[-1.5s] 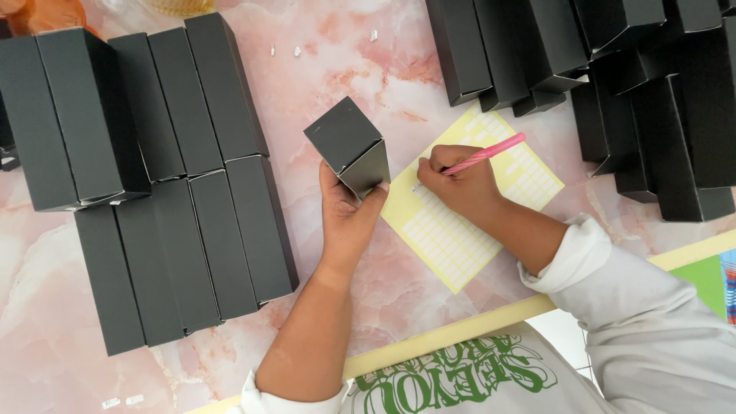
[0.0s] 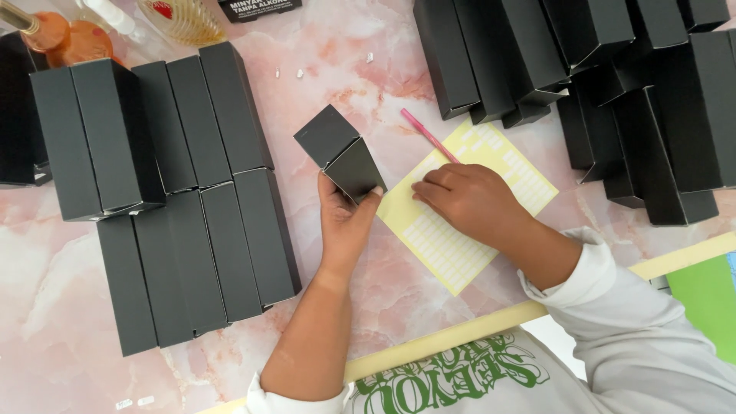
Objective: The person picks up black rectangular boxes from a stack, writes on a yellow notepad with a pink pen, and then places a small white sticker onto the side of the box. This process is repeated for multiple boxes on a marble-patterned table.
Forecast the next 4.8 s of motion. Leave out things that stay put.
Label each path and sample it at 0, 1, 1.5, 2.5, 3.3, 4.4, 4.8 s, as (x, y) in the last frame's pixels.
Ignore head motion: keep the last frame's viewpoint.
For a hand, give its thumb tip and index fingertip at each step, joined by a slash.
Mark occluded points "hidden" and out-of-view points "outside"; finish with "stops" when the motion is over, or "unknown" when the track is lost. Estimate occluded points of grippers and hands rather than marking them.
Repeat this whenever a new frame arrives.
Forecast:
black rectangular box: (342, 156) (332, 160) (348, 152) (349, 154) (347, 151) (351, 173) (344, 172)
yellow label sheet: (466, 205) (462, 213) (455, 233) stops
left hand: (381, 193)/(354, 173) (383, 195)/(360, 170) (384, 190)/(366, 168) (385, 189)/(367, 167) (386, 187)/(365, 163) (357, 184)/(382, 177) (350, 181)/(374, 175)
right hand: (418, 197)/(418, 187) (422, 198)/(415, 189) (420, 191)/(416, 181) (420, 195)/(415, 185) (413, 196)/(418, 180) (418, 200)/(416, 200) (408, 206)/(410, 209)

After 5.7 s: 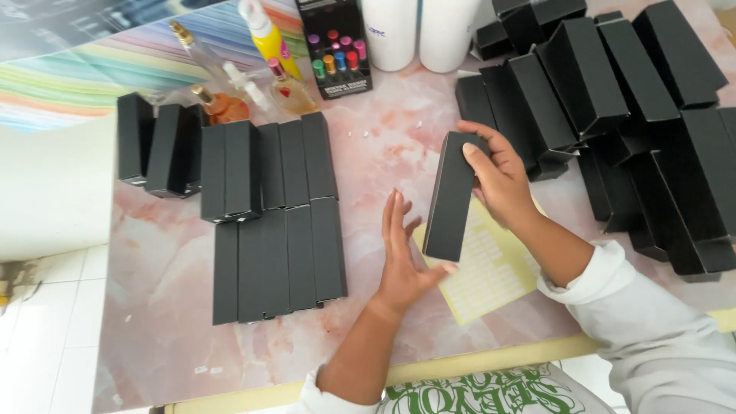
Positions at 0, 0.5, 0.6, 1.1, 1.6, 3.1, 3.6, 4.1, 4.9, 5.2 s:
black rectangular box: (453, 195) (314, 172) (299, 167) (266, 166) stops
black rectangular box: hidden hidden hidden hidden hidden (544, 108) (527, 130) (417, 199) (427, 198) (444, 194)
left hand: (461, 270)/(397, 197) (329, 219)/(306, 209) (317, 212)/(298, 198) (283, 204)/(267, 184) (391, 214)/(378, 188) (557, 141)/(540, 124) (472, 164)/(442, 139) (381, 211)/(363, 207) (395, 208)/(375, 202) (415, 215)/(399, 216)
right hand: (471, 151)/(464, 130) (325, 135)/(324, 121) (300, 125)/(299, 115) (268, 125)/(268, 104) (331, 143)/(326, 132) (541, 172)/(555, 141) (553, 172)/(574, 162) (467, 195)/(482, 154) (477, 198)/(473, 161) (497, 180)/(484, 154)

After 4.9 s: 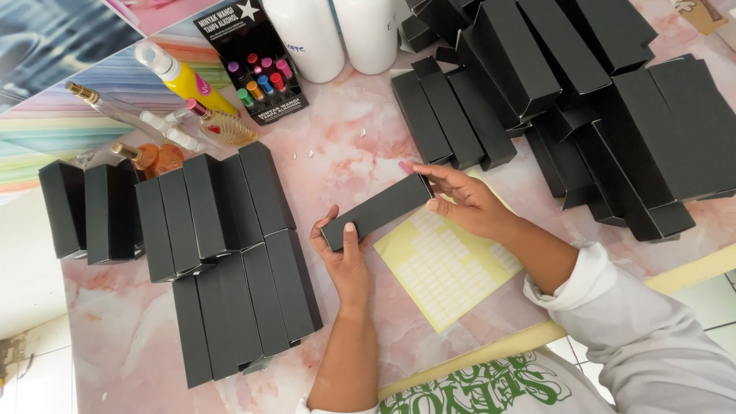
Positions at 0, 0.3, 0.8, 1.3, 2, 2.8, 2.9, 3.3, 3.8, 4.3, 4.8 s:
black rectangular box: (377, 212) (394, 204) (425, 194) (417, 238) (389, 232) (378, 218) (380, 220) (370, 220) (359, 208) (342, 202) (346, 198)
pink pen: (407, 168) (407, 168) (407, 168) (407, 168) (407, 168) (407, 168) (407, 168) (407, 168) (407, 168) (427, 187) (409, 183)
left hand: (348, 227)/(327, 225) (370, 231)/(354, 235) (428, 259)/(404, 211) (398, 222)/(348, 181) (356, 212)/(339, 200) (335, 210)/(318, 189) (335, 209)/(325, 189) (327, 215)/(313, 194) (354, 219)/(351, 199) (338, 216)/(333, 198) (344, 212)/(333, 194)
right hand: (426, 203)/(415, 165) (443, 180)/(425, 154) (435, 181)/(459, 131) (416, 207)/(403, 179) (432, 206)/(401, 214) (412, 251)/(396, 206) (413, 249)/(396, 209) (424, 238)/(398, 205) (410, 248)/(395, 212) (436, 216)/(459, 211) (435, 216)/(438, 214)

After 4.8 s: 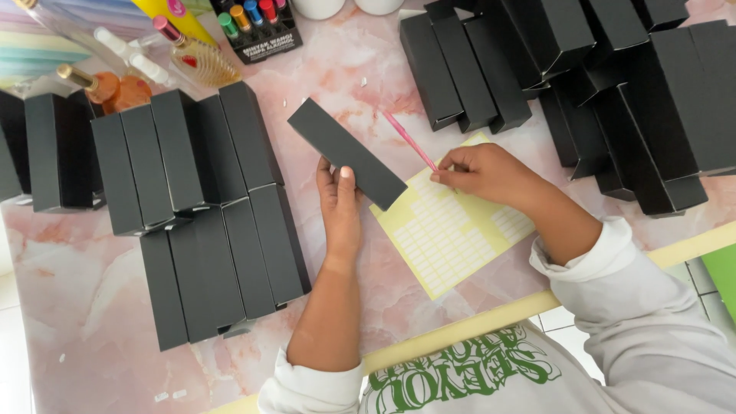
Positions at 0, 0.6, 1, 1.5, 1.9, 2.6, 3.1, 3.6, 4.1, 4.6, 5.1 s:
pink pen: (414, 144) (461, 166) (450, 176) (450, 177) (451, 176) (454, 173) (461, 173) (458, 170) (457, 171) (467, 158) (437, 145)
right hand: (442, 180)/(445, 180) (408, 181)/(426, 193) (407, 192)/(429, 203) (407, 193)/(431, 203) (408, 190)/(433, 202) (409, 185)/(434, 200) (412, 183)/(437, 198) (412, 182)/(438, 198) (414, 183)/(437, 197) (416, 179)/(436, 194) (447, 160)/(451, 148)

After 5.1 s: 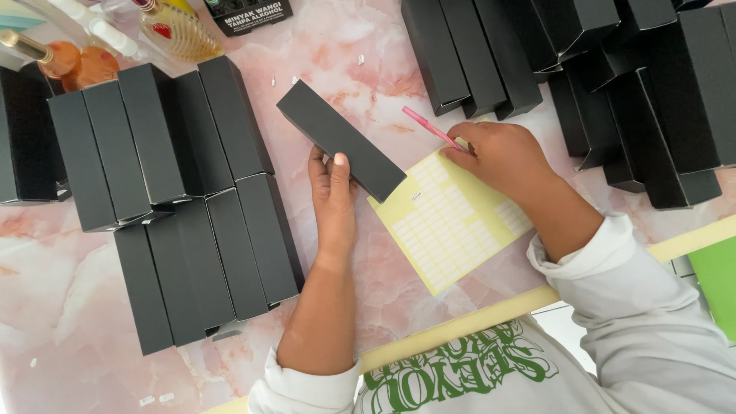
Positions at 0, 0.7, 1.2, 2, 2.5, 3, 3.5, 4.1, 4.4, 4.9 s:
black rectangular box: (342, 140) (360, 147) (371, 155) (372, 155) (372, 149) (370, 146) stops
small white sticker: (416, 197) hidden hidden hidden hidden hidden hidden hidden (417, 194) (421, 182)
left hand: (339, 156)/(324, 135) (354, 156)/(345, 142) (368, 154)/(356, 150) (369, 155)/(356, 150) (364, 155)/(355, 150) (361, 154)/(357, 149) (358, 153)/(353, 148) (355, 155)/(345, 148) (362, 167)/(326, 142) (371, 168)/(330, 143)
right hand: (450, 150)/(455, 136) (418, 197)/(420, 188) (429, 203)/(432, 192) (422, 197)/(427, 187) (427, 206)/(423, 196) (423, 209)/(418, 197) (419, 201)/(420, 190) (415, 198)/(424, 190) (423, 193)/(422, 188) (418, 207)/(417, 194)

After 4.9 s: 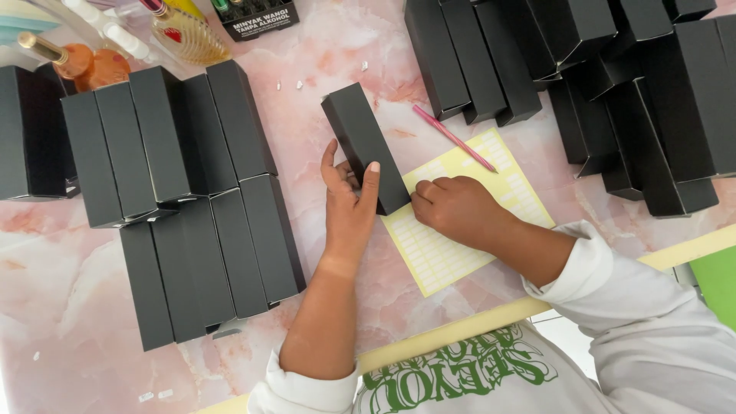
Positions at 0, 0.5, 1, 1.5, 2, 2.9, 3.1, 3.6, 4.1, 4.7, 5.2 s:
black rectangular box: (366, 148) (366, 160) (366, 160) (366, 160) (366, 160) (366, 160) (366, 160) (381, 142) (347, 143) (361, 147) (356, 148)
small white sticker: (421, 186) (426, 172) (425, 184) (418, 185) (417, 194) (410, 203) (396, 162) (416, 135) (411, 181) (408, 191) (408, 187)
left hand: (372, 171)/(332, 147) (397, 175)/(350, 140) (423, 190)/(410, 177) (417, 188)/(411, 179) (422, 193)/(416, 187) (387, 181)/(390, 181) (348, 171)/(343, 162) (384, 174)/(357, 136) (351, 163)/(346, 147) (369, 164)/(353, 152) (366, 168)/(351, 155)
right hand: (418, 211)/(417, 198) (430, 173)/(429, 167) (428, 182)/(427, 180) (423, 189)/(423, 182) (422, 192)/(416, 188) (418, 208)/(417, 201) (396, 233)/(396, 165) (392, 214)/(412, 134) (409, 201)/(416, 180) (403, 195)/(411, 193) (406, 190)/(414, 187)

